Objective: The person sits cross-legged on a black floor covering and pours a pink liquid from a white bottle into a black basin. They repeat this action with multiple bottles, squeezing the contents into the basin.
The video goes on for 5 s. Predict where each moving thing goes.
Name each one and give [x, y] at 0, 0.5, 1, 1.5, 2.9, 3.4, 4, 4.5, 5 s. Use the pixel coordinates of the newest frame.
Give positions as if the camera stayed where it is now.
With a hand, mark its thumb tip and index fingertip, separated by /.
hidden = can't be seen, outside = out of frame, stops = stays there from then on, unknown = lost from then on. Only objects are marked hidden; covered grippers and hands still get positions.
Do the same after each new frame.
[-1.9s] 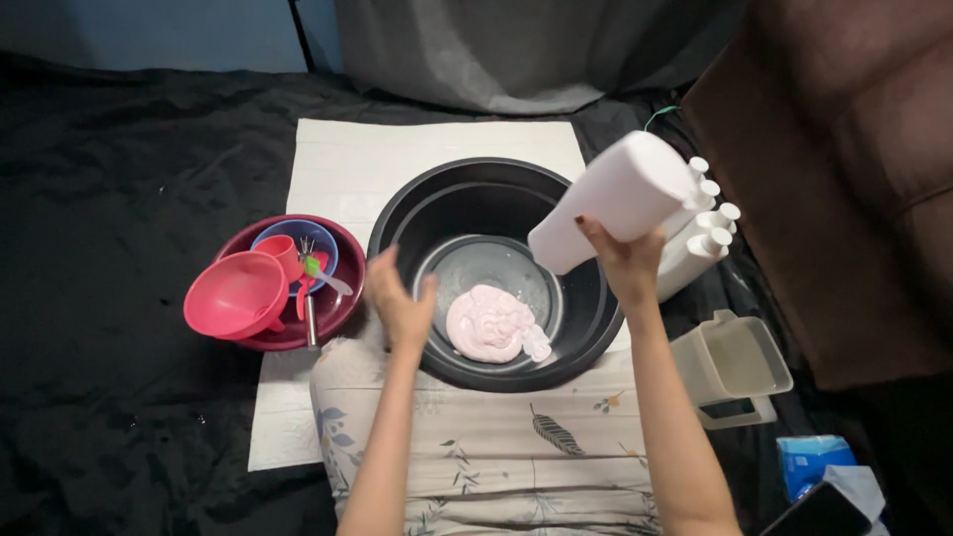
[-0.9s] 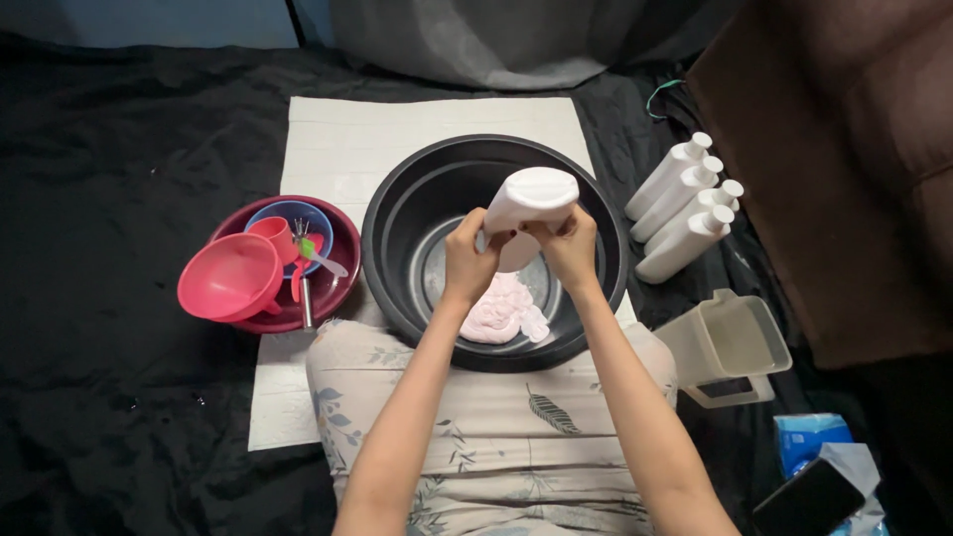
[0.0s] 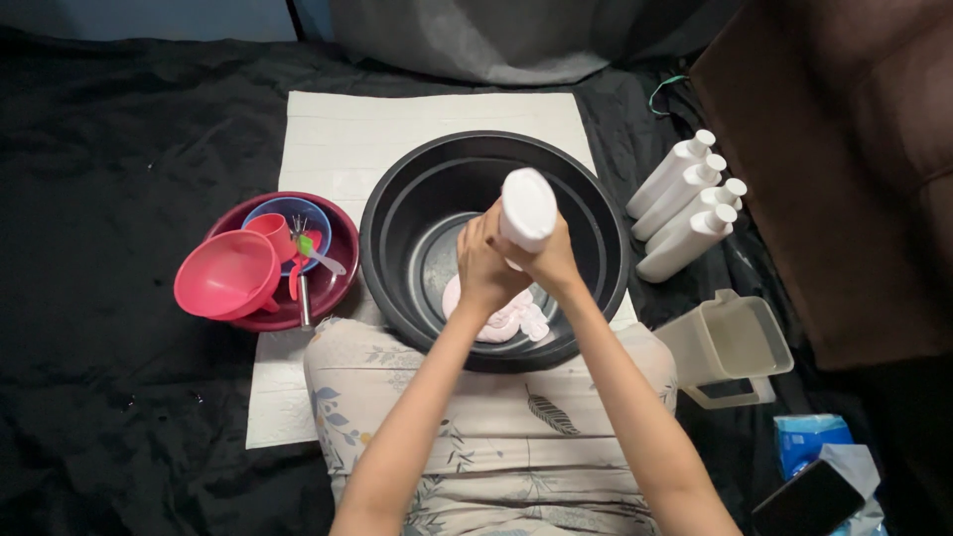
white plastic bottle: [526, 216] [532, 197] [532, 220] [517, 231] [513, 220] [515, 231] [588, 249] [580, 262] [579, 252]
left hand: [538, 272]/[505, 205] [518, 232]/[517, 197] [509, 239]/[509, 223] [546, 258]/[506, 203] [553, 241]/[464, 197] [545, 254]/[504, 196] [416, 295]/[361, 268] [391, 301]/[356, 259] [391, 300]/[357, 257]
right hand: [489, 242]/[530, 190] [517, 246]/[528, 204] [517, 247]/[534, 226] [497, 292]/[509, 223] [515, 239]/[531, 225] [501, 294]/[501, 242] [560, 272]/[588, 244] [557, 278]/[582, 259] [555, 268]/[576, 253]

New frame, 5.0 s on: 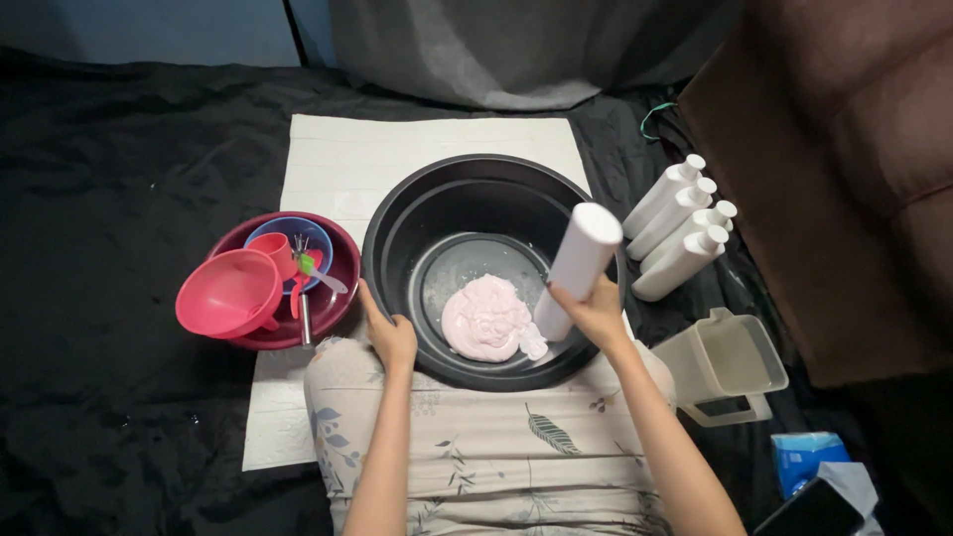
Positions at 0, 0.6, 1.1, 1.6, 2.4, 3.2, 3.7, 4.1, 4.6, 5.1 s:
white plastic bottle: [576, 270] [553, 282] [552, 282] [556, 272] [542, 268] [527, 231] [535, 240] [532, 254] [529, 252] [520, 235]
left hand: [390, 317]/[357, 274] [391, 314]/[358, 273] [390, 315]/[357, 273] [390, 315]/[357, 274] [393, 312]/[361, 279] [520, 279]/[514, 255] [531, 274]/[500, 225] [563, 283]/[509, 218] [566, 288]/[511, 221] [532, 262]/[500, 218]
right hand: [553, 284]/[574, 270] [534, 303]/[558, 278] [534, 300]/[555, 276] [535, 286]/[559, 267] [524, 293]/[548, 265] [515, 290]/[527, 252] [528, 275]/[535, 261] [520, 282]/[546, 252] [514, 307]/[533, 230] [513, 278]/[535, 209]

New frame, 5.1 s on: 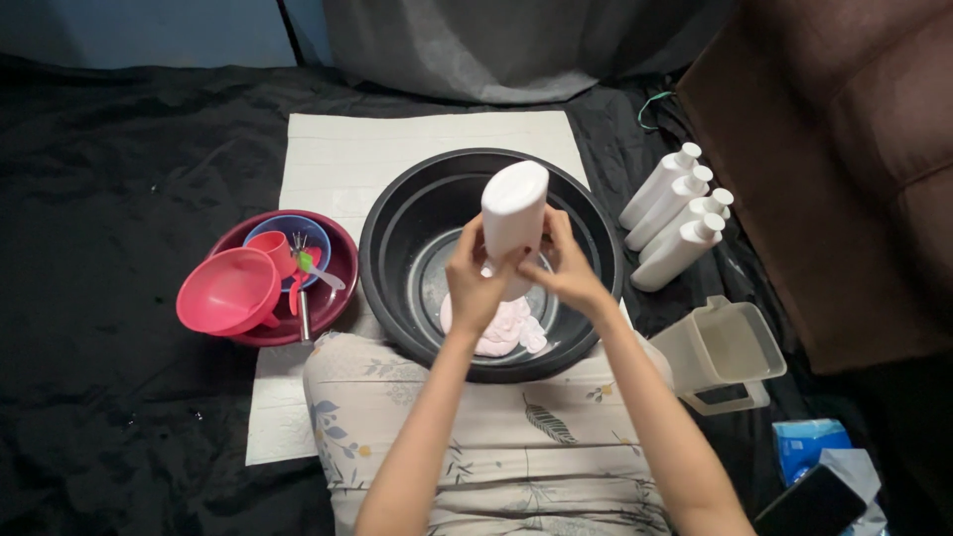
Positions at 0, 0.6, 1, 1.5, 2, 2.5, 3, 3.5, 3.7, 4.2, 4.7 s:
white plastic bottle: [514, 226] [521, 238] [523, 252] [528, 237] [524, 238] [528, 228] [535, 246] [560, 223] [515, 247] [505, 254] [506, 272]
left hand: [526, 253]/[493, 210] [517, 249]/[507, 240] [556, 277]/[504, 212] [553, 256]/[506, 213] [523, 245]/[513, 230] [566, 260]/[471, 194] [555, 264]/[523, 207] [531, 297]/[514, 241] [500, 286]/[492, 259] [489, 283]/[482, 277] [538, 293]/[485, 238]
right hand: [508, 269]/[529, 200] [524, 257]/[543, 236] [502, 292]/[528, 247] [494, 278]/[540, 225] [519, 246]/[539, 220] [520, 241]/[548, 227] [502, 302]/[526, 236] [519, 264]/[571, 204] [508, 284]/[525, 229] [508, 280]/[515, 270] [481, 317]/[501, 261]

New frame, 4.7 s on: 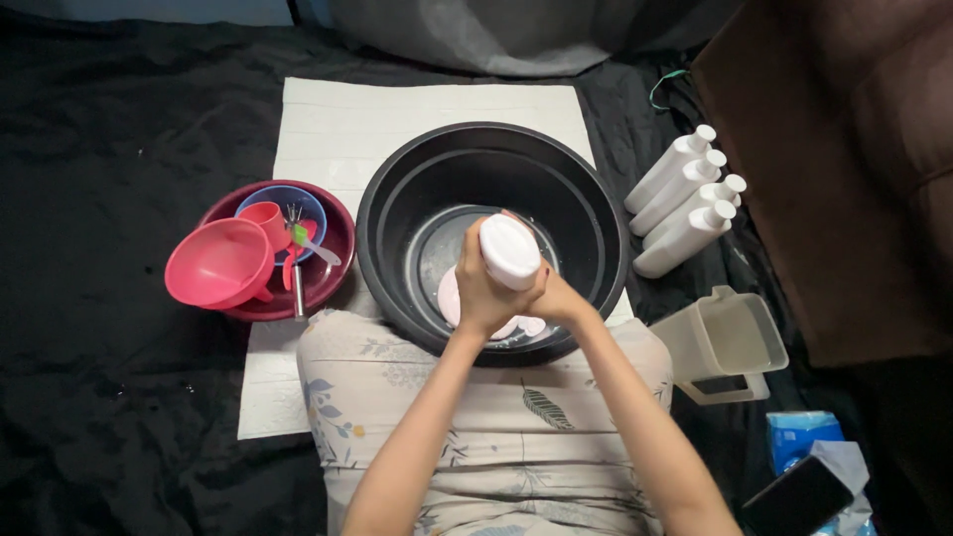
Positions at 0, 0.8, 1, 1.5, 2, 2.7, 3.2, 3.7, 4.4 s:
white plastic bottle: [509, 253] [507, 239] [506, 234] [512, 234] [516, 252] [523, 232] [524, 215] [519, 218] [510, 236]
left hand: [543, 276]/[490, 217] [523, 254]/[487, 201] [508, 262]/[480, 220] [511, 254]/[492, 223] [524, 245]/[504, 231] [511, 247]/[501, 243] [501, 261]/[495, 235] [498, 260]/[494, 245] [545, 265]/[483, 218]
right hand: [481, 298]/[504, 241] [507, 295]/[511, 249] [510, 276]/[518, 244] [509, 264]/[527, 217] [521, 240]/[533, 209] [515, 254]/[523, 232] [514, 242]/[531, 214] [513, 264]/[518, 252] [494, 287]/[499, 243]

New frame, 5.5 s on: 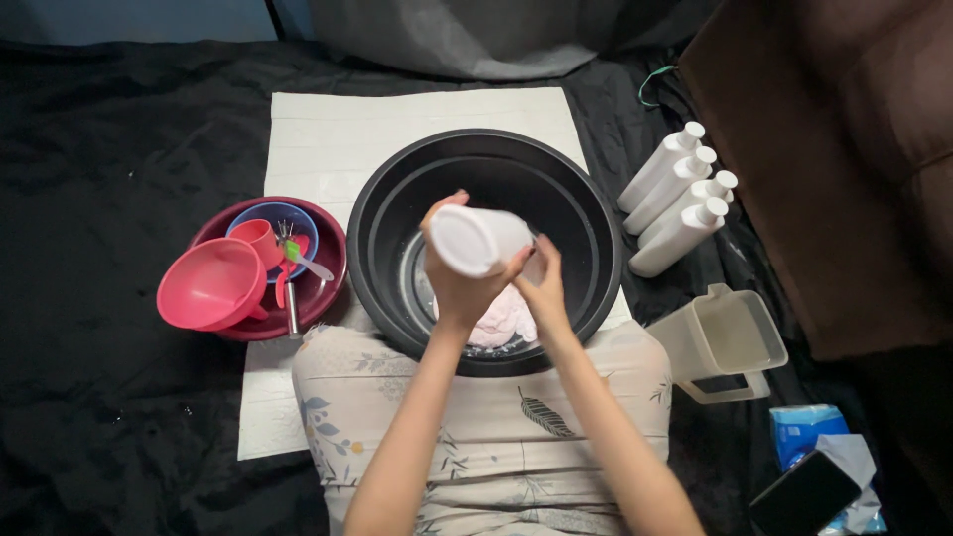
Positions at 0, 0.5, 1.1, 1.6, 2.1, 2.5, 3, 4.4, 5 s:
white plastic bottle: [482, 241] [506, 276] [514, 270] [510, 294] [515, 289] [494, 255] [538, 257] [526, 222] [493, 222]
left hand: [528, 250]/[458, 200] [499, 330]/[464, 291] [503, 317]/[474, 275] [495, 301]/[482, 261] [492, 306]/[489, 265] [513, 296]/[481, 273] [527, 259]/[509, 247] [526, 269]/[491, 209] [516, 257]/[465, 199]
right hand: [503, 270]/[540, 236] [499, 256]/[509, 253] [495, 305]/[512, 261] [484, 311]/[503, 268] [491, 314]/[506, 264] [508, 330]/[520, 282] [578, 259]/[561, 256] [507, 252]/[538, 212] [503, 258]/[510, 205]

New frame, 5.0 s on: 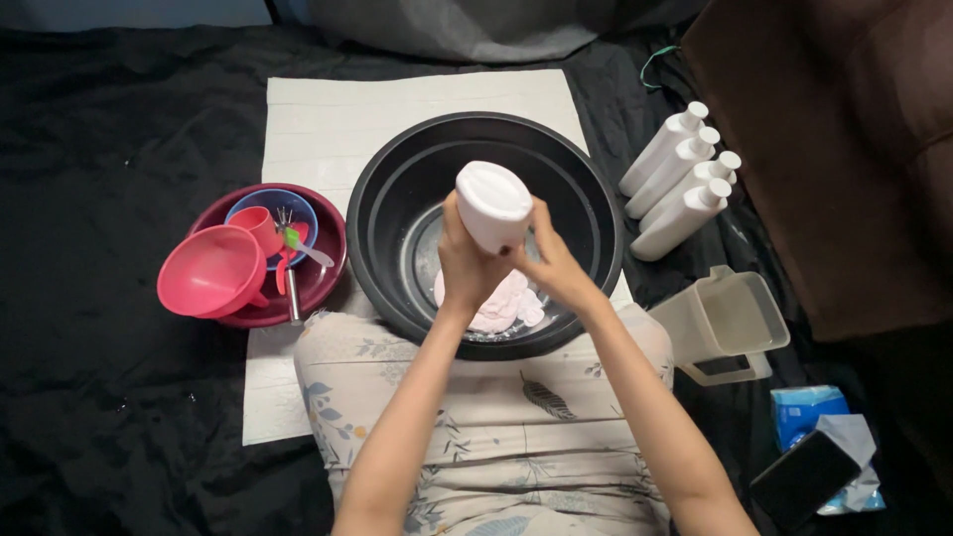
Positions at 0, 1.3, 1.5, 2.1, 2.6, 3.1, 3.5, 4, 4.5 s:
white plastic bottle: [493, 210] [419, 251] [418, 254] [412, 247] [397, 237] [446, 203] [493, 203] [537, 218] [568, 241]
small white bottle cap: hidden hidden hidden [655, 216] [531, 260] hidden hidden hidden hidden
left hand: [517, 246]/[465, 187] [462, 248]/[405, 246] [461, 253]/[406, 249] [451, 226]/[391, 235] [419, 212]/[373, 222] [514, 226]/[425, 185] [533, 240]/[468, 180] [555, 264]/[511, 206] [554, 285]/[531, 243]
right hand: [504, 246]/[510, 192] [588, 265]/[589, 252] [591, 255]/[592, 240] [657, 219]/[669, 199] [521, 277]/[533, 243] [511, 266]/[522, 242] [522, 274]/[543, 231] [541, 272]/[552, 247] [539, 299]/[560, 261]

